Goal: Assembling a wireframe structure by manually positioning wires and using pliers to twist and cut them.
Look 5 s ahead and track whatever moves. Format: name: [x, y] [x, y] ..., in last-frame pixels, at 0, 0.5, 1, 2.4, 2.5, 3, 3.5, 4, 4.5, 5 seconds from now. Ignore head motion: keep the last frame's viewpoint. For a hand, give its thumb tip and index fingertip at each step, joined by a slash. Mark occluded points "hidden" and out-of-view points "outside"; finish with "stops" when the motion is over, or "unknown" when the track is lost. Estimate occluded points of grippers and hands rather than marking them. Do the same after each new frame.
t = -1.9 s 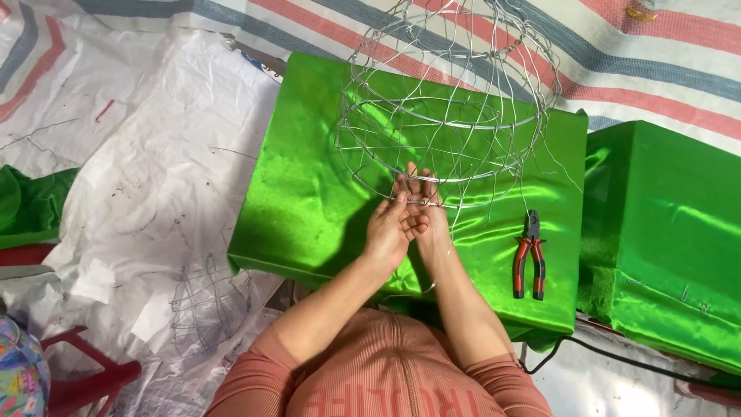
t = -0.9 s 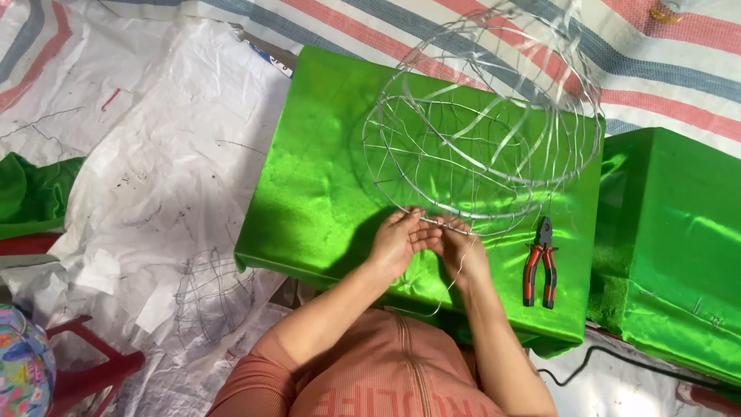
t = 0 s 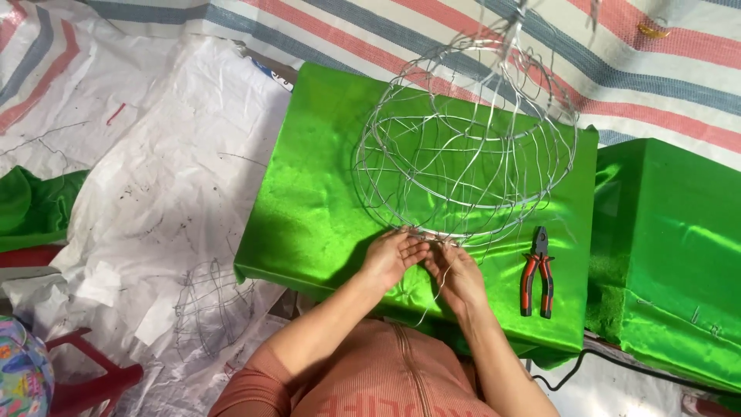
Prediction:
silver wire lantern frame: [468, 134] [464, 121] [453, 120] [449, 130] [450, 129] [454, 119] [442, 139] [438, 135] stops
left hand: [403, 229]/[413, 232] [398, 211]/[409, 215] [396, 218]/[407, 222] [385, 221]/[394, 224] [385, 220]/[394, 223] [378, 204]/[389, 208] [387, 253]/[389, 249] [425, 266]/[437, 244] [434, 265]/[440, 251] [452, 193]/[459, 196]
right hand: [447, 246]/[442, 246] [466, 249]/[462, 236] [464, 237]/[464, 234] [450, 263]/[445, 259] [448, 267]/[450, 261] [505, 177]/[525, 158] [445, 199]/[459, 199] [440, 203]/[454, 207] [524, 215]/[528, 213] [490, 235]/[493, 228]

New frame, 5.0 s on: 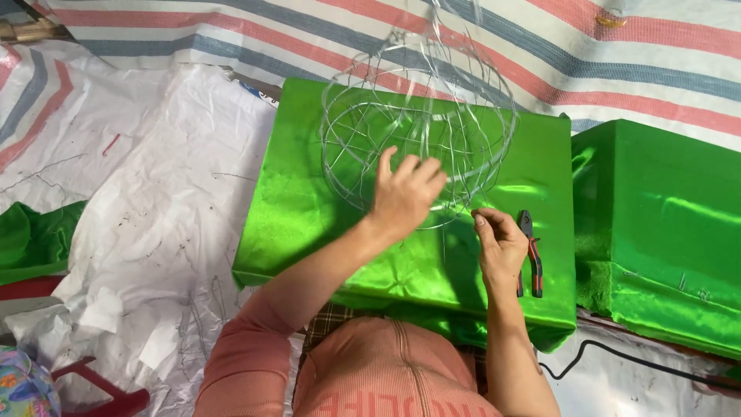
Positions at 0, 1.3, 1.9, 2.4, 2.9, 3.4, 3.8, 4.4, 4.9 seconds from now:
silver wire lantern frame: [419, 125] [414, 125] [417, 123] [413, 122] [401, 104] [399, 121] [396, 120] [394, 118] [393, 114]
left hand: [434, 179]/[441, 182] [441, 205]/[434, 192] [437, 199]/[440, 192] [449, 183]/[450, 183] [426, 139]/[432, 146] [433, 221]/[439, 200] [434, 218]/[427, 187] [414, 206]/[419, 181] [410, 201]/[420, 174]
right hand: [476, 218]/[478, 211] [451, 187]/[485, 166] [467, 182]/[484, 162] [492, 203]/[497, 191] [452, 205]/[457, 186] [438, 207]/[436, 193] [436, 201]/[426, 198] [419, 196]/[409, 183] [418, 188]/[412, 186]

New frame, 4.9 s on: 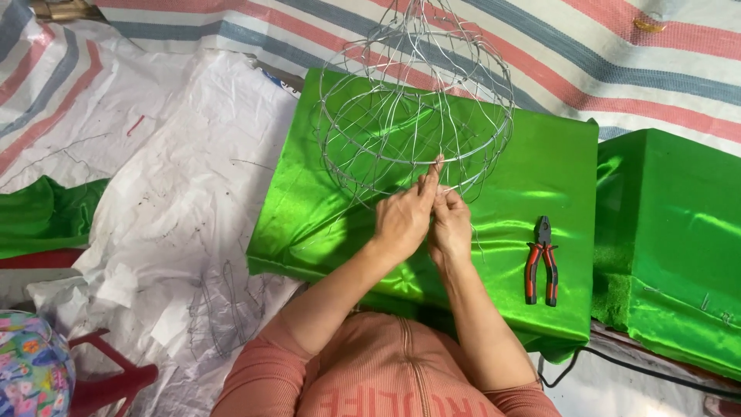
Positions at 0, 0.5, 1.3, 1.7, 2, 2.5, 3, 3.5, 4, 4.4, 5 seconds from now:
silver wire lantern frame: [416, 109] [417, 108] [423, 97] [422, 96] [425, 101] [429, 104] [433, 95] [429, 113] [432, 117] [431, 118] [440, 123]
left hand: [426, 198]/[439, 171] [428, 201]/[436, 173] [439, 146]/[450, 126] [439, 144]/[448, 124] [449, 152]/[453, 130] [452, 153]/[459, 126] [405, 197]/[417, 186] [403, 231]/[395, 224] [412, 217]/[403, 199] [412, 219]/[404, 202] [406, 218]/[400, 201]
right hand: [435, 185]/[429, 183] [428, 220]/[430, 203] [447, 204]/[448, 200] [442, 200]/[431, 208] [445, 202]/[427, 211] [455, 205]/[427, 190] [454, 199]/[441, 187] [441, 211]/[439, 209] [435, 217]/[440, 200] [431, 217]/[445, 214] [441, 220]/[447, 213]

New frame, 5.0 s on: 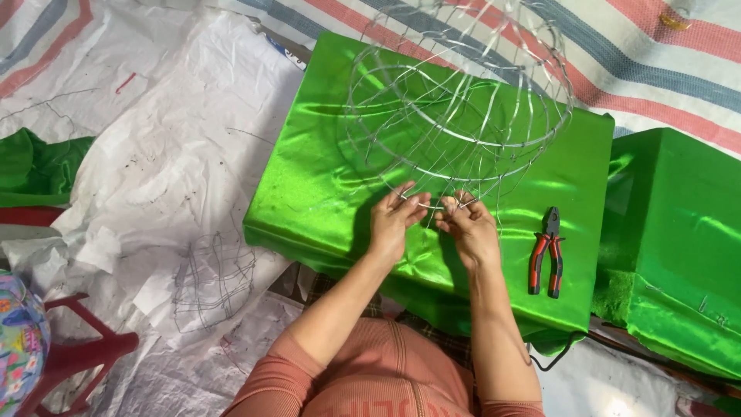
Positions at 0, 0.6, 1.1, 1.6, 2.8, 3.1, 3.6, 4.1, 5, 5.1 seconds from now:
silver wire lantern frame: [460, 102] [457, 102] [449, 94] [459, 78] [463, 79] [463, 80] [477, 70] [492, 64] [481, 72] [475, 72]
left hand: [416, 200]/[410, 182] [404, 198]/[394, 175] [397, 192]/[403, 176] [393, 194]/[391, 173] [412, 213]/[419, 205] [393, 192]/[393, 173] [403, 157]/[400, 134] [413, 155]/[414, 130] [435, 161]/[423, 132] [431, 170]/[402, 137]
right hand: [451, 204]/[458, 198] [469, 210]/[458, 201] [456, 207]/[451, 185] [462, 200]/[471, 172] [466, 186]/[468, 182] [468, 187]/[469, 185] [500, 176]/[500, 173] [513, 174]/[513, 169] [495, 180]/[495, 176] [486, 180]/[486, 177]

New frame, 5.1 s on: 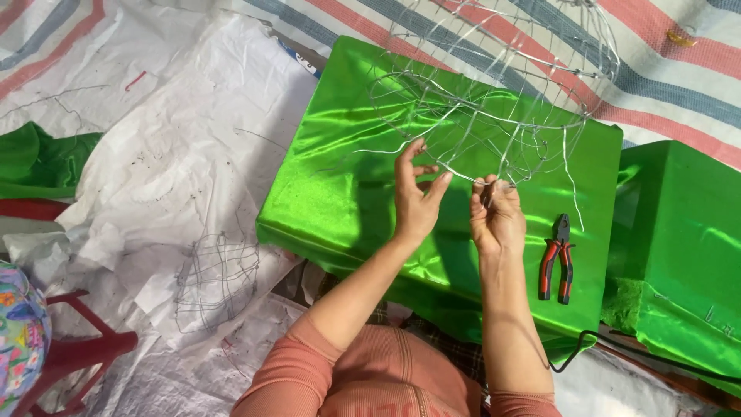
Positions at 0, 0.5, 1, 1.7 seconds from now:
silver wire lantern frame: [493, 79] [480, 80] [479, 83] [475, 88]
left hand: [448, 173]/[420, 140] [442, 195]/[421, 163] [433, 212]/[440, 206] [450, 190]/[460, 179]
right hand: [499, 185]/[499, 182] [479, 186]/[481, 185] [475, 191]/[479, 185] [466, 194]/[473, 189]

